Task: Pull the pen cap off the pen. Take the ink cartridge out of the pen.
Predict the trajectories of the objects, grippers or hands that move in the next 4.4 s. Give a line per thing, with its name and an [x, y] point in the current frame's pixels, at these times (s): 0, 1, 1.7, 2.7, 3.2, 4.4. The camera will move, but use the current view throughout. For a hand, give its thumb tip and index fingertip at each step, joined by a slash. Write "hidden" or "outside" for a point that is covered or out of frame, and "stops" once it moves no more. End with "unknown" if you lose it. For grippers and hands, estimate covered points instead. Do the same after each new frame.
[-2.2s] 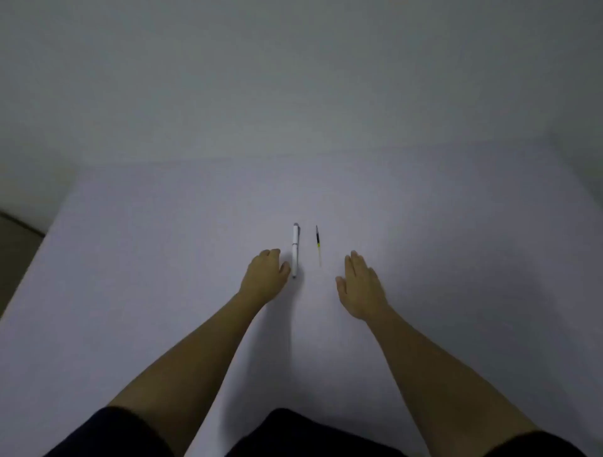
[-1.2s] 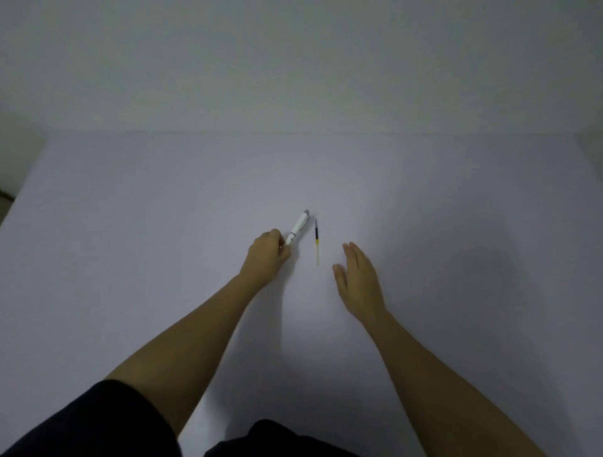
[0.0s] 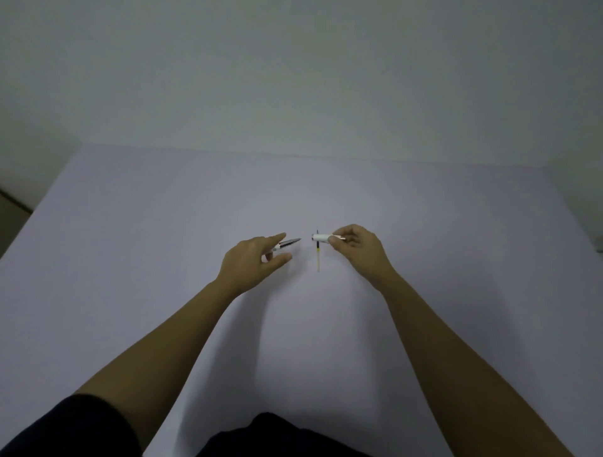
white pen barrel: [273, 249] [284, 246] [301, 241] [306, 242] [307, 236] [304, 237]
white pen cap: [325, 238] [340, 278] stops
silver pen tip section: [290, 242] [301, 234] [317, 242] [321, 241] [328, 234] [320, 236]
left hand: [289, 251]/[286, 232] [291, 243]/[291, 244] [298, 240]/[298, 243] [303, 241]/[298, 252] [304, 235]/[304, 247] [300, 235]/[299, 246]
right hand: [330, 239]/[333, 237] [340, 263]/[347, 261] [320, 239]/[318, 244] [321, 238]/[322, 243] [321, 238]/[320, 234] [318, 233]/[316, 229]

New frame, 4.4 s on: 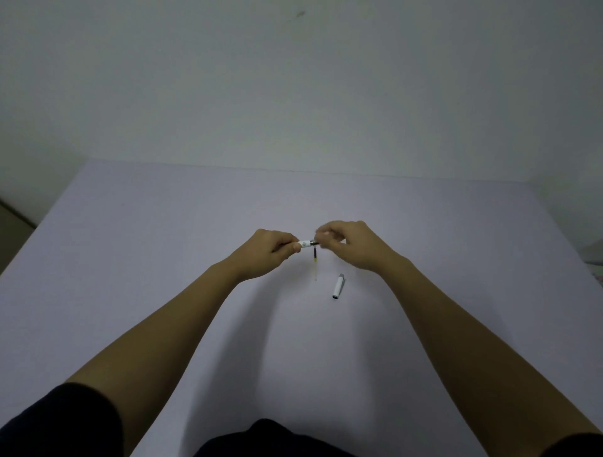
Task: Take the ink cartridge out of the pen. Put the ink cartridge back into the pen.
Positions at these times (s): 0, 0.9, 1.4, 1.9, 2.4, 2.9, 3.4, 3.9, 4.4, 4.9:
white pen barrel: [301, 244] [293, 239] [289, 236] [289, 239] [297, 236] [303, 257] [293, 239] [290, 232] [280, 229] [271, 235]
silver pen tip section: [317, 242] [335, 212] [353, 281] [347, 287] stops
white ink cartridge: hidden [310, 228] [302, 223] [302, 226] [310, 223] [326, 220] [324, 251] [322, 254] stops
black and yellow ink cartridge: [316, 260] [316, 260] [316, 260] [316, 260] [316, 260] [316, 260] [316, 260] [316, 260] [314, 258] [300, 228]
left hand: [298, 242]/[297, 254] [289, 239]/[298, 248] [284, 238]/[293, 245] [284, 241]/[291, 247] [294, 237]/[301, 245] [302, 259]/[301, 269] [292, 241]/[292, 251] [289, 232]/[290, 243] [281, 231]/[282, 240] [272, 236]/[273, 240]
right hand: [315, 240]/[313, 237] [334, 213]/[339, 205] [348, 279]/[356, 277] [346, 288]/[353, 285] [329, 238]/[326, 240] [333, 210]/[331, 212] [326, 243]/[330, 244] [321, 247]/[327, 248] [316, 251]/[318, 252] [302, 221]/[303, 222]

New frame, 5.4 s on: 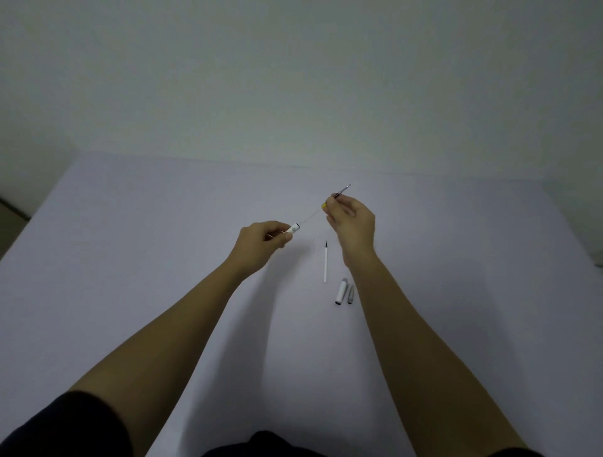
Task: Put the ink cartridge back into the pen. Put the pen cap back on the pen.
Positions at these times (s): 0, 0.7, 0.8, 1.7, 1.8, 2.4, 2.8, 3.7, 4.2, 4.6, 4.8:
white pen barrel: [290, 230] [305, 220] [305, 219] [297, 228] [297, 233] [298, 237] [300, 235] [301, 232] [300, 230] [300, 226] [300, 222]
silver pen tip section: [351, 294] [351, 294] [351, 294] [351, 256] [347, 232] [340, 218] [331, 223] [318, 229] [317, 229] [315, 225] [320, 220]
black and yellow ink cartridge: [325, 204] [320, 211] [319, 208] [310, 218] [311, 224] [314, 231] [313, 230] hidden hidden hidden hidden
left hand: [288, 233]/[291, 231] [302, 224]/[305, 221] [302, 223]/[306, 220] [295, 230]/[299, 228] [296, 234]/[299, 232] [296, 239]/[299, 236] [296, 238]/[301, 236] [297, 231]/[302, 235] [298, 230]/[303, 230] [296, 226]/[302, 225] [296, 223]/[302, 222]
right hand: [329, 199]/[331, 198] [330, 201]/[323, 210] [336, 208]/[328, 219] [349, 249]/[349, 250] [348, 230]/[348, 229] [342, 215]/[342, 213] [333, 219]/[335, 218] [317, 227]/[318, 225] [315, 217]/[321, 226] [319, 215]/[319, 224] [317, 219]/[317, 213]

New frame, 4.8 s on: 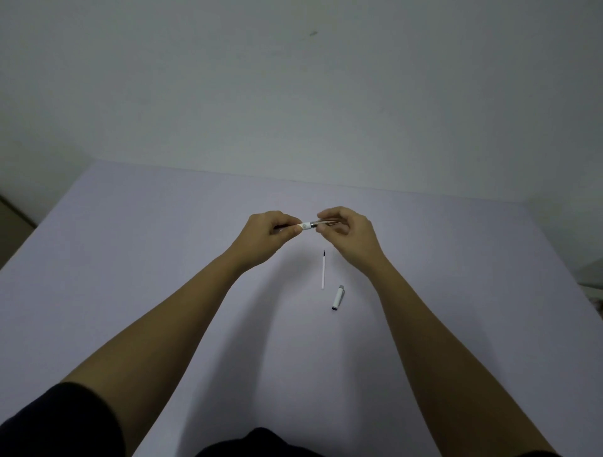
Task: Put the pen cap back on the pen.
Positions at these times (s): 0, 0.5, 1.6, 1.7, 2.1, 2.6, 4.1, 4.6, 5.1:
white pen barrel: [302, 226] [302, 227] [305, 228] [305, 230] [306, 229] [309, 228] [290, 233] [293, 234] [295, 229]
white pen cap: [338, 298] [338, 298] [338, 298] [338, 298] [338, 298] [338, 298] [338, 238] [334, 220] [318, 223]
right hand: [318, 223]/[318, 218] [319, 220]/[319, 219] [321, 225]/[320, 221] [321, 227]/[319, 219] [322, 226]/[319, 228] [325, 225]/[321, 224] [338, 234]/[346, 232] [335, 217]/[337, 215] [324, 218]/[321, 220]

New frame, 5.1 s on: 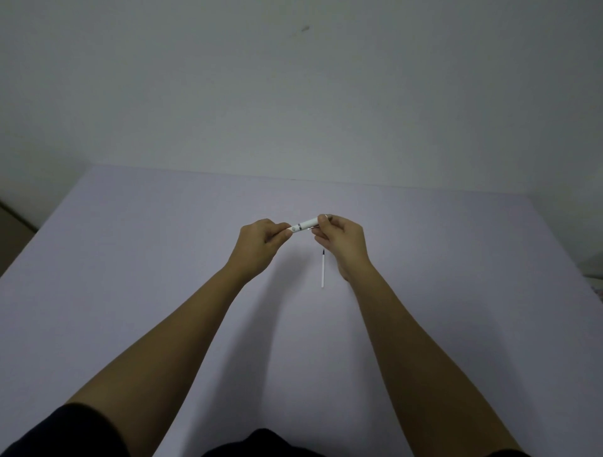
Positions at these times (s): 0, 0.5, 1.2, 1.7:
white pen barrel: [291, 229] [293, 244] [299, 266] [297, 267]
white pen cap: [314, 222] [310, 229] [301, 251] [299, 253]
left hand: [288, 229]/[293, 229] [296, 245]/[294, 251] [299, 264]/[294, 278] [298, 267]/[292, 274]
right hand: [321, 217]/[318, 219] [316, 217]/[315, 220] [337, 285]/[344, 270] [334, 287]/[344, 271]

